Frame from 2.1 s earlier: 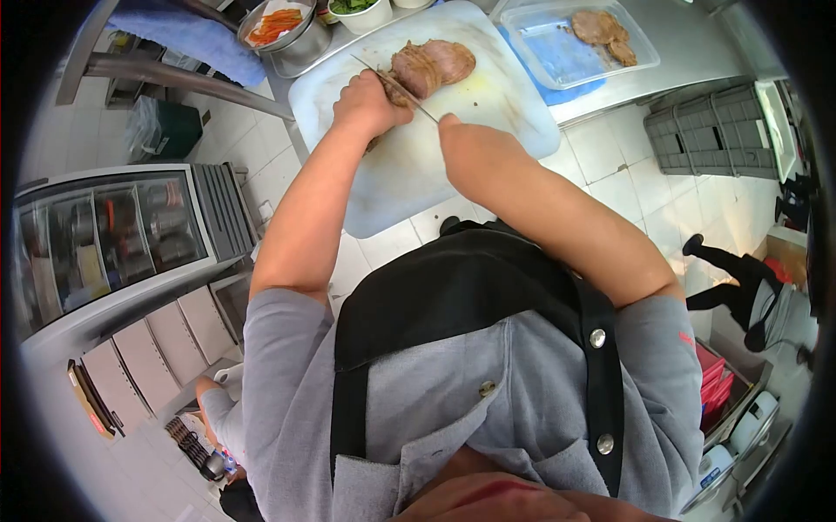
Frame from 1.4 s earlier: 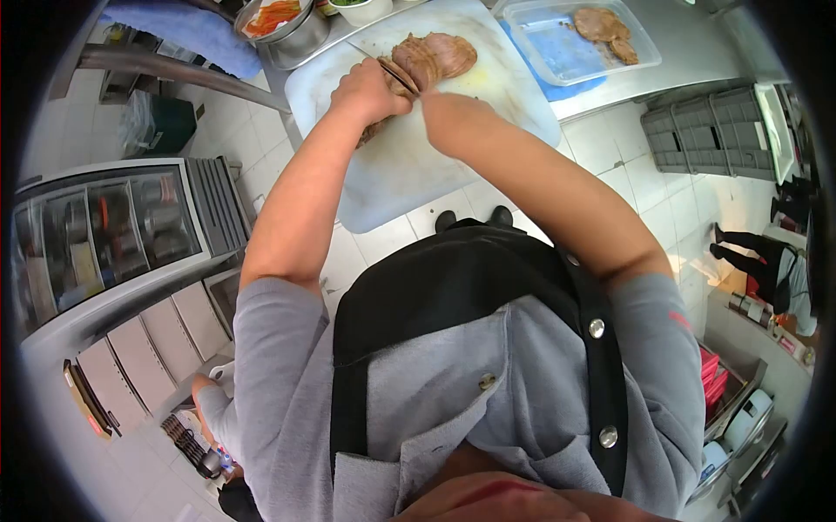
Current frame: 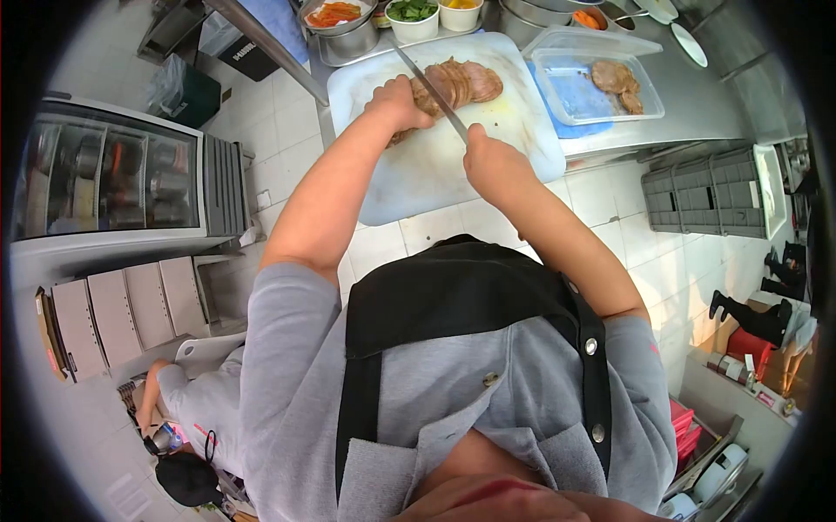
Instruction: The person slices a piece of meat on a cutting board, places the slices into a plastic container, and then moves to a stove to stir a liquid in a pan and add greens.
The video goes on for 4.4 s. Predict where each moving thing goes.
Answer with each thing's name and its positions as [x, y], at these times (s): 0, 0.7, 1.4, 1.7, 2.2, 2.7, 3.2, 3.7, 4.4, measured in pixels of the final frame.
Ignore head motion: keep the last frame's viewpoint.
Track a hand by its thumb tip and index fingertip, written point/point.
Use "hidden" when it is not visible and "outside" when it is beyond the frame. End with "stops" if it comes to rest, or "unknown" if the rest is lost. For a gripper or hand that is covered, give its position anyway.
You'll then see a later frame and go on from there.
large knife with yellow handle: [448, 112] [433, 99] [430, 91] [452, 120] [454, 124] [436, 103] [446, 120] stops
right hand: [477, 156]/[480, 149] [458, 134]/[459, 129] [452, 126]/[450, 120] [478, 156]/[476, 149] [476, 157]/[476, 150] [460, 133]/[458, 126] [466, 155]/[474, 150] stops

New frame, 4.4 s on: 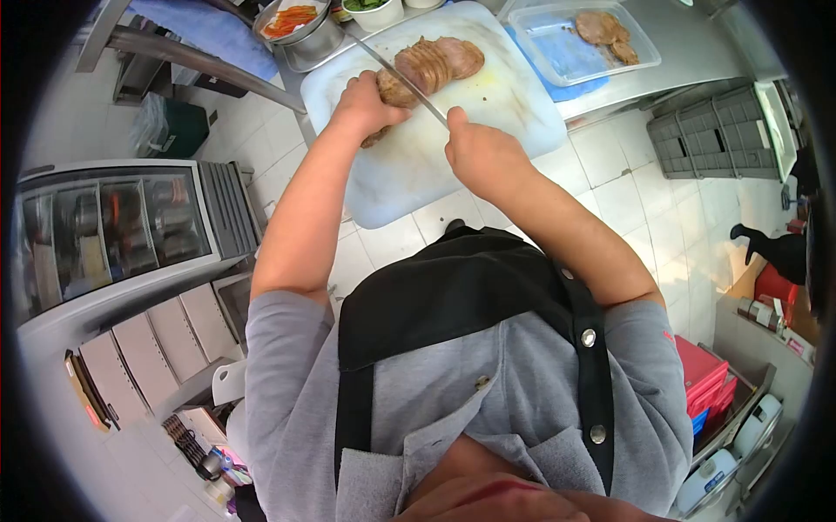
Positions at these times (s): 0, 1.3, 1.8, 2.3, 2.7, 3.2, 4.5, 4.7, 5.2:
large knife with yellow handle: [427, 104] [415, 102] [410, 99] [407, 96] [402, 89] [399, 88] [395, 82] stops
right hand: [457, 144]/[464, 133] [449, 136]/[450, 132] [446, 142]/[445, 132] [446, 142]/[445, 131] [440, 129]/[437, 123] [432, 125]/[433, 114] [422, 119]/[426, 110] [432, 124]/[433, 112] [425, 111]/[428, 105]

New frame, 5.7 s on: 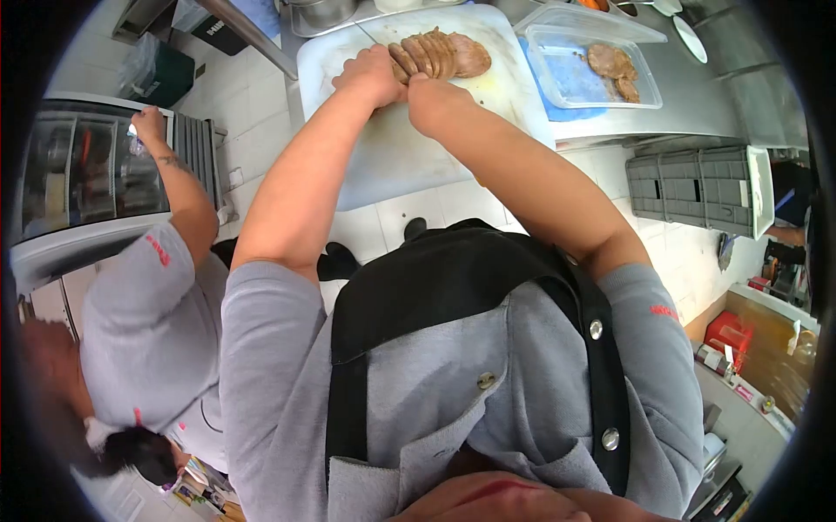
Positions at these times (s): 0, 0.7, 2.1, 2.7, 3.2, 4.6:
large knife with yellow handle: [400, 67] [439, 90] [393, 79] [396, 48] [420, 54] [455, 86]
chunk of cooked meat: [395, 78] [392, 84] [384, 93] [380, 86] [383, 83] [375, 93]
right hand: [426, 105]/[428, 101] [449, 123]/[448, 115] [447, 144]/[447, 135] [417, 101]/[419, 93] [424, 103]/[424, 96] [455, 118]/[455, 111]

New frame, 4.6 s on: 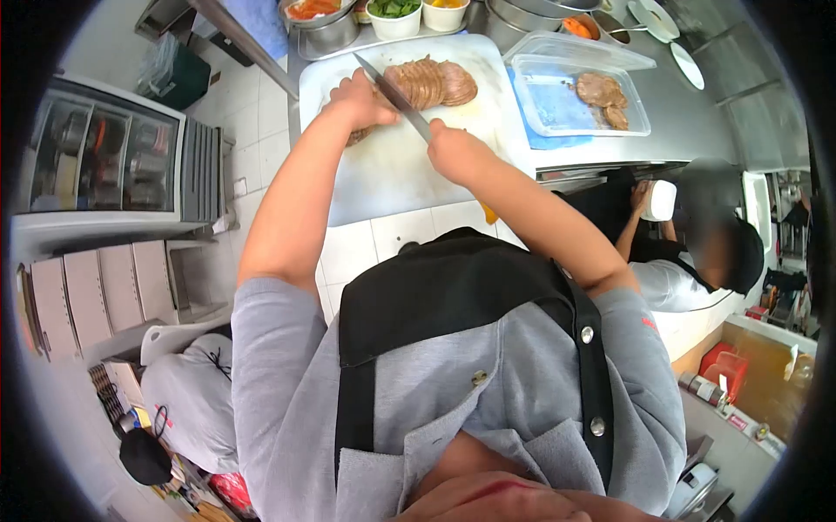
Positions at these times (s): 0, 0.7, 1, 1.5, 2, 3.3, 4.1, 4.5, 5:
large knife with yellow handle: [411, 115] [496, 132] [498, 112] [507, 103] stops
stack of meat slices: [430, 84] [430, 84] [432, 86] [426, 85] [429, 88] [431, 86] [431, 82] [463, 73] [579, 86]
left hand: [391, 122]/[358, 78] [410, 108]/[393, 49] [398, 101]/[411, 51] [396, 105]/[427, 58] [400, 105]/[423, 58] [400, 106]/[428, 60] [397, 104]/[430, 57] [425, 89]/[466, 49] [563, 107]/[572, 68]
right hand: [437, 145]/[439, 138] [495, 145]/[497, 156] [498, 129]/[514, 133] [459, 80]/[465, 79] [443, 60]/[460, 63] [449, 75]/[451, 78] [412, 95]/[454, 65] [439, 100]/[499, 54] [578, 110]/[605, 75]

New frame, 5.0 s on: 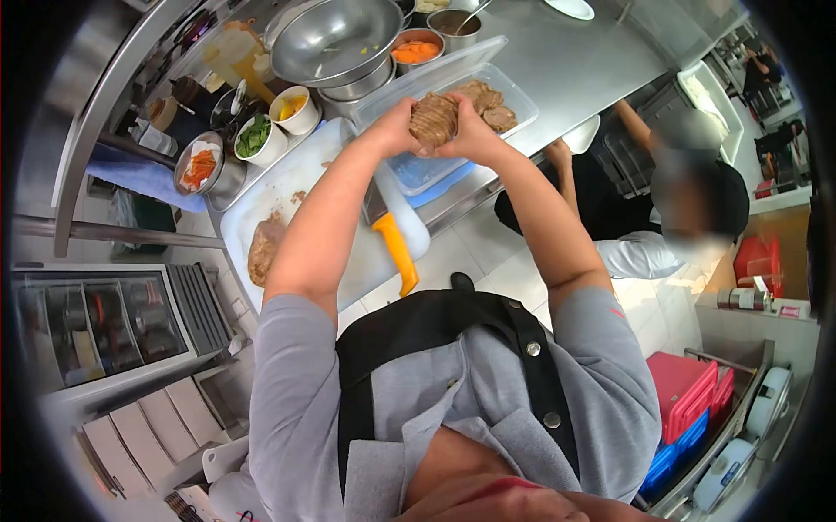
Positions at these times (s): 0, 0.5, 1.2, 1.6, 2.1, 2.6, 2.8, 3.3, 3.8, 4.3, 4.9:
large knife with yellow handle: [375, 204] [375, 204] [375, 204] [375, 204] [364, 204] [301, 247] [296, 247] [292, 252] [290, 247] [268, 229] [273, 228]
chunk of cooked meat: [266, 249] [266, 249] [266, 249] [266, 249] [270, 251] [284, 238] stops
stack of meat slices: [434, 120] [437, 117] [451, 113] [438, 116] stops
left hand: [424, 154]/[419, 105] [433, 149]/[410, 101] [448, 149]/[431, 102] [428, 159]/[417, 125] [285, 269]/[251, 233] [295, 257]/[264, 217] [297, 254]/[265, 219] [300, 251]/[273, 222] stops
right hand: [434, 153]/[450, 94] [443, 140]/[465, 84] [464, 122]/[462, 95] [448, 142]/[436, 121] [378, 232]/[387, 193] [315, 275]/[328, 257] [316, 269]/[329, 263] [314, 271]/[325, 265] [317, 271]/[325, 264] [293, 248]/[298, 241] [300, 249]/[304, 242]

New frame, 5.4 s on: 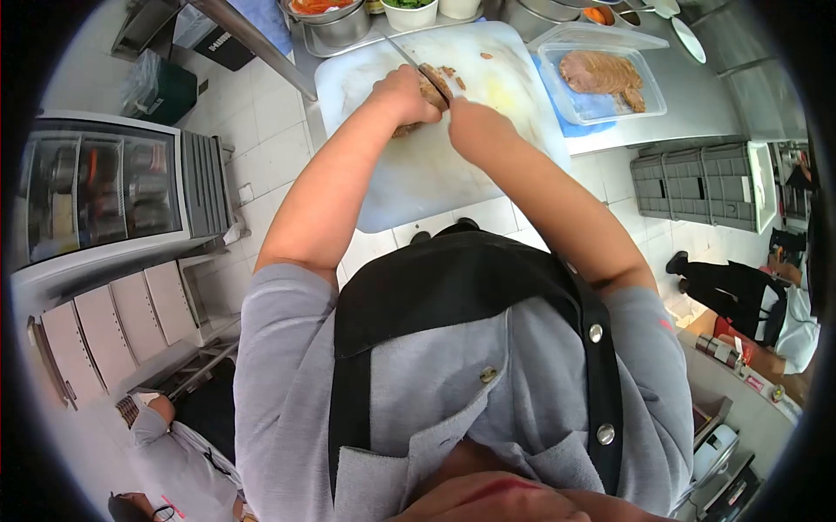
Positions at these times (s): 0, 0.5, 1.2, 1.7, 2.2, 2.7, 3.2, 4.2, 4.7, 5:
large knife with yellow handle: [439, 91] [445, 96] [449, 103] [465, 123] [457, 115] [458, 115] [457, 114] [453, 95] [452, 119] [444, 111]
right hand: [462, 121]/[462, 116] [467, 131]/[467, 126] [473, 140]/[474, 131] [491, 164]/[494, 157] [484, 149]/[485, 143] [486, 150]/[484, 145] [486, 151]/[483, 147] [471, 128]/[477, 119] [478, 153]/[482, 148] [472, 144]/[472, 139]

